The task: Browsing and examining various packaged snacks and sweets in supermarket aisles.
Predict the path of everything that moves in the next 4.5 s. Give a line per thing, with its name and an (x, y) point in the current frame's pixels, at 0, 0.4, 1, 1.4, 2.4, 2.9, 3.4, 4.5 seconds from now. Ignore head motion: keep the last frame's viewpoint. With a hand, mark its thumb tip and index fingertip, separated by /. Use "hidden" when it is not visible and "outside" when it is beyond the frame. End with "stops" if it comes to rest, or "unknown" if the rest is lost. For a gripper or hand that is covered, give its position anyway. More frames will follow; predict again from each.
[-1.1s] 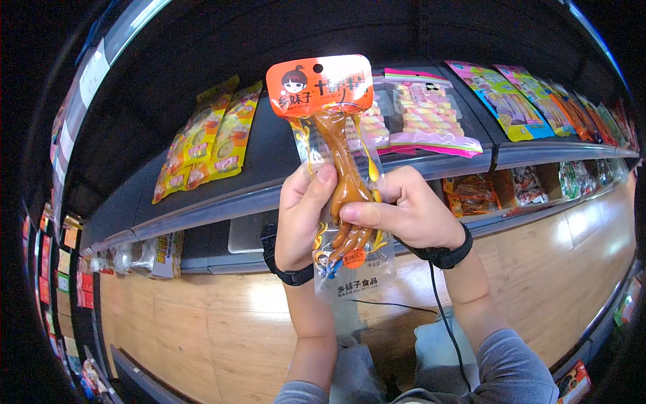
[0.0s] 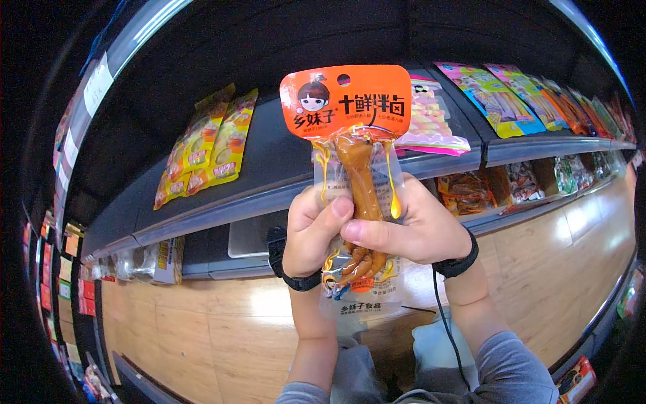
orange-topped chicken foot snack packet: (358, 192) (357, 185) (351, 198) (347, 203) (348, 204) (348, 208) (353, 199) (317, 150)
left hand: (338, 204)/(356, 196) (339, 196)/(357, 198) (335, 199)/(352, 208) (336, 203)/(349, 218) (335, 205)/(351, 219) (334, 210)/(351, 225) (334, 199)/(355, 207) (306, 169)/(300, 136)
right hand: (352, 229)/(343, 230) (359, 207)/(372, 235) (360, 201)/(359, 218) (357, 205)/(365, 229) (360, 205)/(369, 231) (357, 208)/(372, 236) (362, 192)/(357, 230) (362, 154)/(342, 144)

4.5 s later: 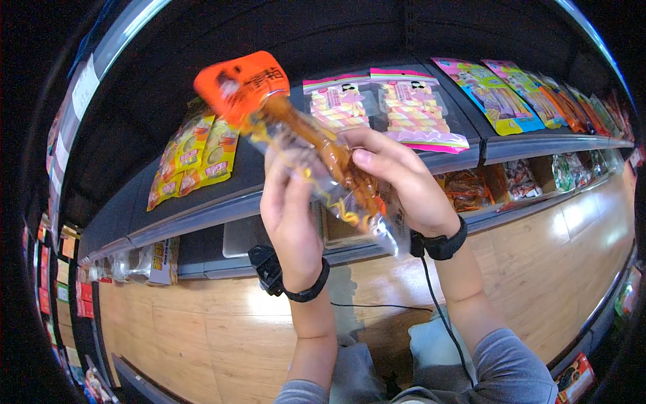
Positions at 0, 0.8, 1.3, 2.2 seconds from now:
orange-topped chicken foot snack packet: (311, 149) (358, 181) (395, 239) (356, 184)
left hand: (299, 169)/(293, 135) (351, 176)/(347, 179) (365, 204)/(389, 220) (350, 166)/(375, 147)
right hand: (357, 154)/(336, 143) (373, 198)/(371, 204) (414, 237)/(402, 238) (393, 186)/(392, 217)

